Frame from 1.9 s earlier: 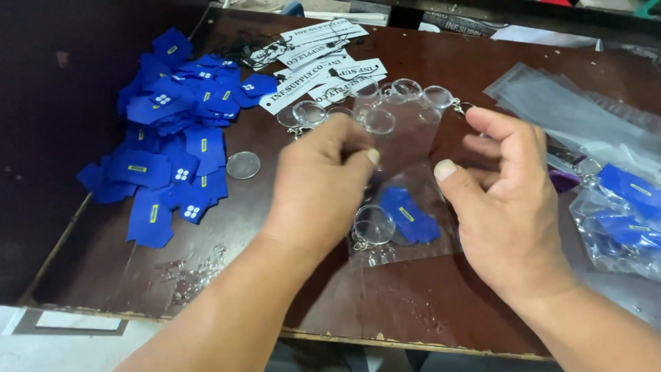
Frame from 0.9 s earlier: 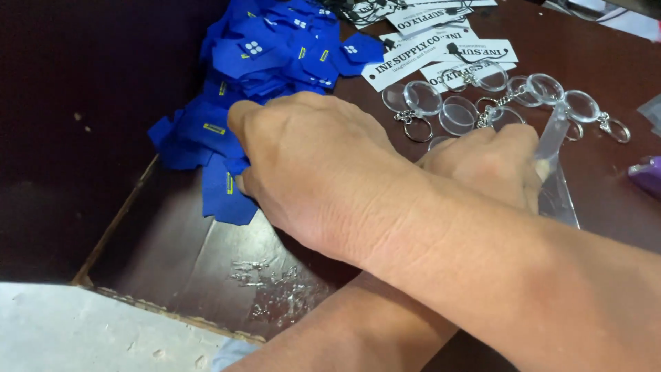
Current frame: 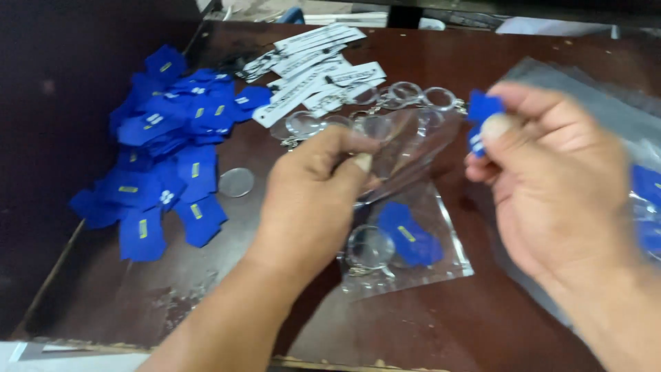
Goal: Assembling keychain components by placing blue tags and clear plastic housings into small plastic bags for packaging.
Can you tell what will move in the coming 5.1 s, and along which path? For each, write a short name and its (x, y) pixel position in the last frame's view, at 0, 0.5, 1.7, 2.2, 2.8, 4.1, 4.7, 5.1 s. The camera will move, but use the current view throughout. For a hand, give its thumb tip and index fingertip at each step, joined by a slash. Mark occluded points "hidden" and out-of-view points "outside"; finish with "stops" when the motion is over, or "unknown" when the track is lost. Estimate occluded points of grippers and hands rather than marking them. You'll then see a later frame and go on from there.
clear plastic bag with keychain parts: (405, 202) (419, 212) (420, 225) (423, 235) (428, 247) (425, 246) (426, 236) (412, 189)
blue tag with four white dots: (482, 122) (456, 175) (456, 171) (474, 162) (447, 161) (474, 135) (472, 128) (466, 103)
left hand: (363, 161)/(379, 154) (385, 161)/(393, 157) (395, 178)/(401, 185) (395, 181)/(400, 198) (405, 195)/(410, 202) (409, 194)/(401, 208) (400, 181)/(394, 194) (384, 146)/(379, 153)
right hand: (484, 126)/(495, 95) (457, 174)/(459, 174) (454, 169)/(458, 173) (477, 155)/(486, 158) (450, 162)/(458, 156) (474, 149)/(489, 142) (474, 136)/(481, 137) (470, 98)/(489, 97)

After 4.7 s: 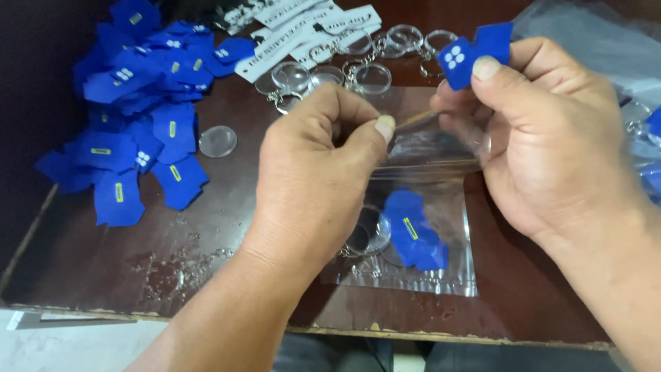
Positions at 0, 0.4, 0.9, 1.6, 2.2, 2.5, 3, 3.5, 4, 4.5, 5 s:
clear plastic bag with keychain parts: (415, 191) (401, 138) (399, 164) (402, 166) stops
blue tag with four white dots: (475, 55) (470, 25) (484, 33) (450, 54) (464, 43) (441, 68) (452, 55) (475, 40) (438, 71) (463, 49) (455, 53)
left hand: (384, 126)/(376, 141) (368, 85)/(360, 93) (377, 109)/(371, 114) (382, 115)/(387, 112) (381, 117)/(389, 113) (381, 118)/(391, 117) (385, 117)/(393, 110) (387, 116)/(389, 107) (390, 117)/(391, 110) (382, 112)/(391, 117) (385, 112)/(391, 117)
right hand: (477, 67)/(485, 66) (475, 21)/(499, 15) (493, 36)/(493, 46) (456, 58)/(463, 59) (476, 50)/(476, 53) (452, 69)/(457, 70) (465, 62)/(468, 62) (488, 47)/(495, 51) (446, 71)/(446, 75) (475, 52)/(481, 59) (466, 55)/(469, 65)

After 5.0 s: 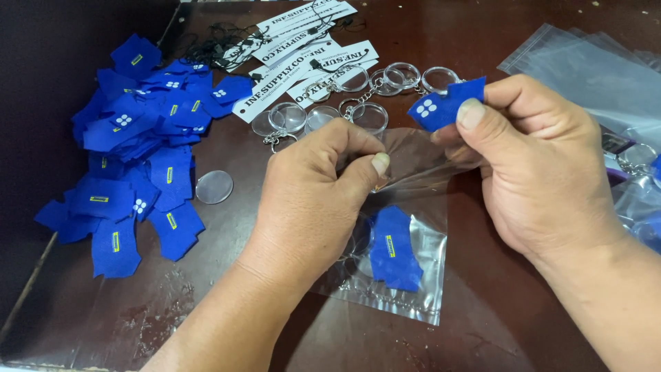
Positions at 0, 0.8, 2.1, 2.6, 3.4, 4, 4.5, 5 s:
blue tag with four white dots: (447, 104) (431, 121) (445, 110) (432, 125) (432, 130) (428, 132) (447, 109) (426, 132)
right hand: (458, 107)/(462, 117) (438, 121)/(439, 127) (452, 116)/(468, 107) (441, 124)/(453, 122) (439, 125)/(451, 125) (430, 141)/(447, 133) (459, 111)/(471, 109) (436, 130)/(448, 130)

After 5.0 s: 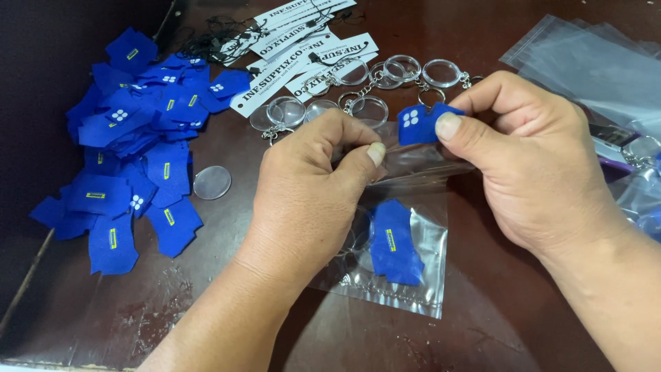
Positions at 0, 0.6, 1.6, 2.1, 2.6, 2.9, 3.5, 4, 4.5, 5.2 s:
clear plastic bag with keychain parts: (399, 213) (399, 212) (393, 205) (416, 166) (453, 156) (462, 166) (484, 170) (483, 178) (467, 176) (410, 179)
blue tag with four white dots: (427, 124) (442, 102) (424, 103) outside outside (539, 3) outside outside outside (440, 45)
left hand: (370, 155)/(380, 159) (372, 154)/(379, 159) (366, 143)/(371, 145) (377, 89)/(379, 101) (412, 84)/(409, 97) (419, 122)/(419, 114) (372, 219)/(363, 165) (355, 136)/(345, 112) (454, 185)/(438, 198) (330, 170)/(285, 121)
right hand: (436, 122)/(449, 122) (458, 101)/(468, 102) (441, 110)/(444, 116) outside outside (562, 11)/(577, 18) outside/(635, 19) (611, 4)/(611, 11) outside/(547, 3) (458, 54)/(471, 64)

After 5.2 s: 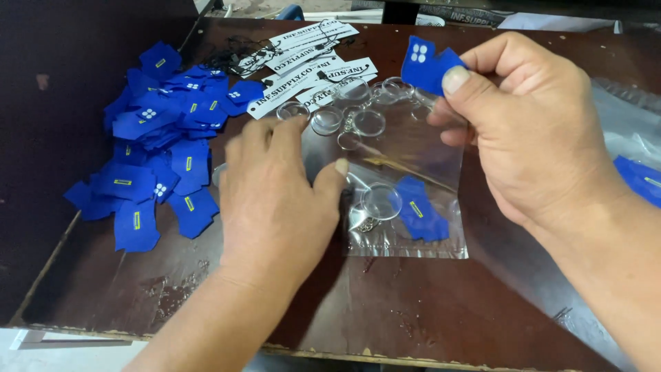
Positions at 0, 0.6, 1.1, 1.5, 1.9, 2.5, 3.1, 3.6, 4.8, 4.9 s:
clear plastic bag with keychain parts: (405, 174) (410, 178) (413, 190) (409, 189) (414, 179) (393, 190) (398, 190) (398, 192) (401, 200) (403, 199)
blue tag with four white dots: (431, 66) (412, 65) (417, 69) (418, 76) (424, 43) (417, 97) (425, 62) (405, 74) (405, 101) (413, 85)
left hand: (337, 165)/(300, 123) (372, 134)/(349, 124) (385, 149)/(375, 100) (367, 149)/(361, 115) (387, 143)/(362, 89) (356, 139)/(358, 149) (362, 141)/(370, 152) (365, 144)/(372, 155) (363, 157)/(373, 159) (363, 156)/(373, 160)
right hand: (445, 74)/(454, 81) (426, 70)/(437, 74) (430, 81)/(435, 85) (429, 87)/(438, 88) (436, 56)/(444, 59) (429, 103)/(434, 110) (444, 67)/(450, 71) (426, 75)/(432, 77) (426, 104)/(424, 106) (432, 90)/(432, 96)

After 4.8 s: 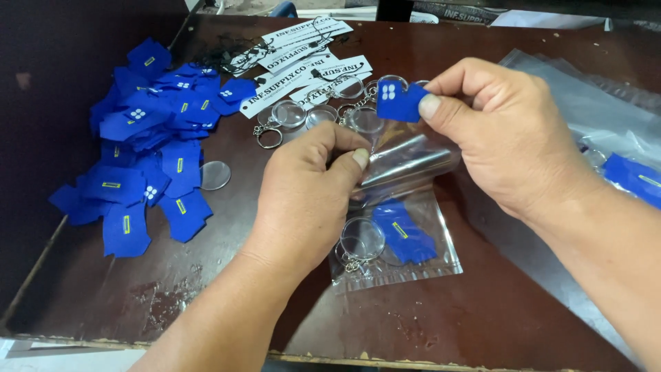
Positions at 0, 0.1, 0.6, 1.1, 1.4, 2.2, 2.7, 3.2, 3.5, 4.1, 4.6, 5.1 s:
clear plastic bag with keychain parts: (398, 202) (399, 200) (398, 199) (400, 197) (392, 194) (381, 208) (385, 189) (380, 192) (389, 191) stops
blue tag with four white dots: (401, 101) (409, 85) (403, 103) (389, 164) (389, 164) (414, 165) (436, 159) (460, 152) (469, 133) (452, 137) stops
left hand: (358, 158)/(369, 159) (358, 157)/(369, 160) (357, 158)/(367, 164) (358, 156)/(371, 162) (345, 145)/(352, 144) (346, 149)/(357, 153) (343, 144)/(349, 145) (343, 143)/(351, 147) (346, 148)/(358, 144) (344, 154)/(356, 154) stops
right hand: (422, 103)/(420, 106) (428, 89)/(428, 95) (421, 109)/(416, 111) (469, 109)/(440, 118) (459, 112)/(445, 108) (408, 172)/(401, 148) (431, 158)/(441, 163) (445, 153)/(458, 139) (474, 133)/(463, 115) (463, 133)/(454, 133) (461, 131)/(453, 125) (459, 137)/(457, 127)

